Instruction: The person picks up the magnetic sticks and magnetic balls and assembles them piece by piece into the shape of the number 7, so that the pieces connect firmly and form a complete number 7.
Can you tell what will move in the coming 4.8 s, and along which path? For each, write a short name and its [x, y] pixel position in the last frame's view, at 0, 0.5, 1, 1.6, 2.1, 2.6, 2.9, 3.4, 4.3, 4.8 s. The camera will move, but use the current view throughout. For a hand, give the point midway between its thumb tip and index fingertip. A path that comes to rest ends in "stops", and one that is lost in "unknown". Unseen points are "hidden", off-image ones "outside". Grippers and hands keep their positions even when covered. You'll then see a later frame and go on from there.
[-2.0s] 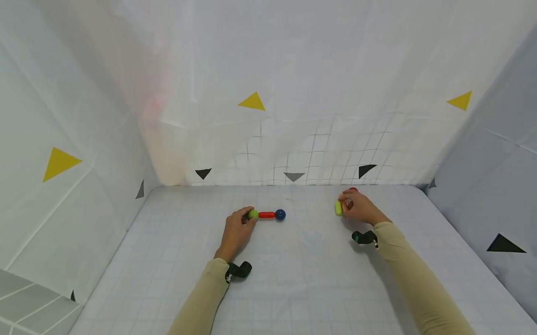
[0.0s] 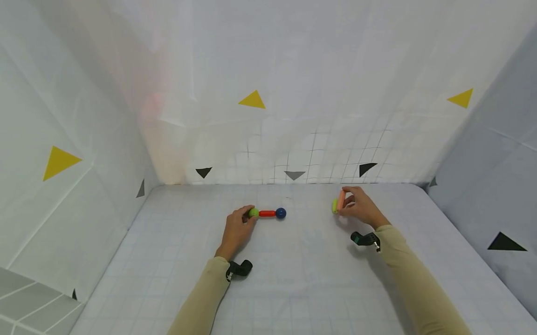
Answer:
long peach magnetic stick: [341, 200] [336, 200] [329, 202] [321, 203] [313, 206] [305, 210] [302, 213] [296, 217] [289, 223] [286, 226]
right hand: [346, 201] [341, 201] [335, 202] [326, 203] [316, 206] [310, 210] [306, 213] [301, 216] [294, 223] [291, 225]

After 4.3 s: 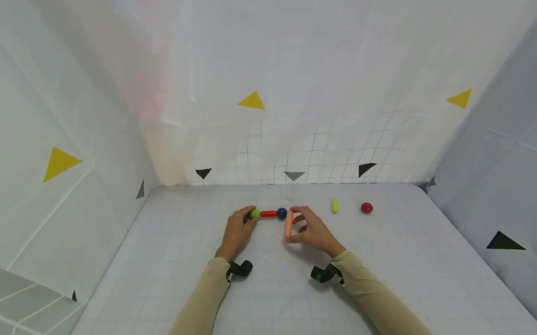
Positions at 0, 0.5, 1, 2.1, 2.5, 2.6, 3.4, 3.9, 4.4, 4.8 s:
long peach magnetic stick: [289, 223] [286, 226] [283, 228] stops
left hand: [262, 213] [262, 214] [262, 213] [262, 214] [263, 214] [263, 214] [272, 217] [284, 225] stops
right hand: [293, 223] [291, 226] [288, 228] [285, 230] [284, 230] [284, 231] [284, 231] [284, 231] [286, 229] [303, 216]

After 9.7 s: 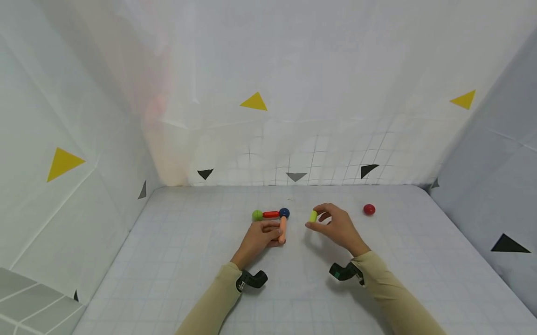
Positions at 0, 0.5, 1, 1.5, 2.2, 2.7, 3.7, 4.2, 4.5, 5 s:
short lime-green magnetic stick: [313, 217] [305, 222] [299, 230] [293, 237] [286, 245] stops
right hand: [315, 219] [308, 224] [301, 232] [295, 239] [288, 246] [286, 250] [285, 250] [288, 250] stops

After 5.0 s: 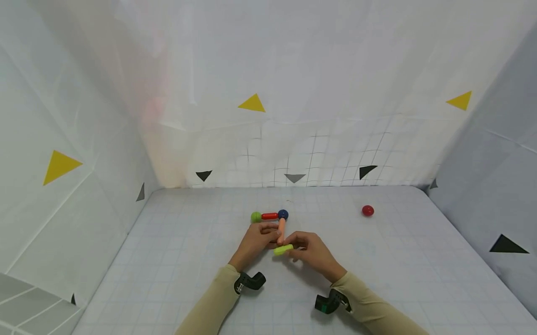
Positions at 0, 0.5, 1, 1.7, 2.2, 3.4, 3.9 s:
short lime-green magnetic stick: [284, 249] [286, 247] [291, 239] [284, 248] [279, 252] stops
left hand: [286, 229] [286, 229] [286, 229] [286, 229] [285, 229] [284, 239] [286, 250]
right hand: [288, 249] [292, 242] [294, 239] [287, 249] [283, 252] stops

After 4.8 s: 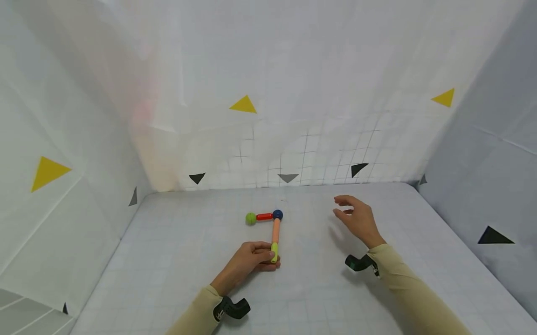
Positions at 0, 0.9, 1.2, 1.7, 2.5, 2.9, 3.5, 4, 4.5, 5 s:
red magnetic ball: hidden [360, 208] [361, 209] [360, 208] [351, 210] [348, 210] [340, 212] [331, 215] [320, 220] [310, 228]
right hand: [340, 205] [363, 207] [363, 209] [364, 207] [355, 209] [350, 209] [341, 211] [334, 216] [323, 221] [312, 229]

